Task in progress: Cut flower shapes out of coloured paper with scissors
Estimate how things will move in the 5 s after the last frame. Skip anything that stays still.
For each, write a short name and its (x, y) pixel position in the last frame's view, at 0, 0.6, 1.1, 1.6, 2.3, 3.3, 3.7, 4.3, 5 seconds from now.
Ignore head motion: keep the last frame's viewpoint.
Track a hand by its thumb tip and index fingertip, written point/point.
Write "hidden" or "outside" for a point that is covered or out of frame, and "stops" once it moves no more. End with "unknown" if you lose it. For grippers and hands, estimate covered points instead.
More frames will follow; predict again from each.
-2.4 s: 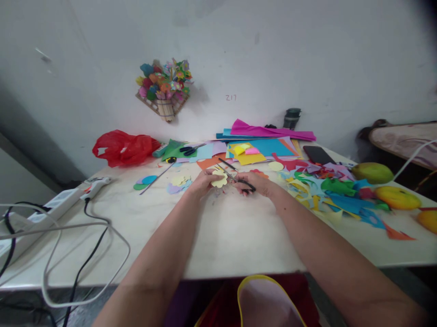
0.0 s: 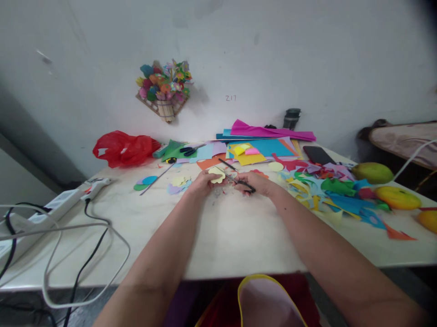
left hand: (222, 177)/(223, 173) (225, 176)/(224, 175) (225, 176)/(224, 176) (224, 172)/(221, 172) (227, 169)/(223, 171) stops
right hand: (231, 187)/(233, 186) (231, 188)/(234, 185) (231, 186)/(235, 185) (230, 184)/(235, 186) (228, 181)/(233, 182) (227, 176)/(233, 181) (225, 177)/(232, 181) (224, 178)/(232, 180) (228, 178)/(234, 180)

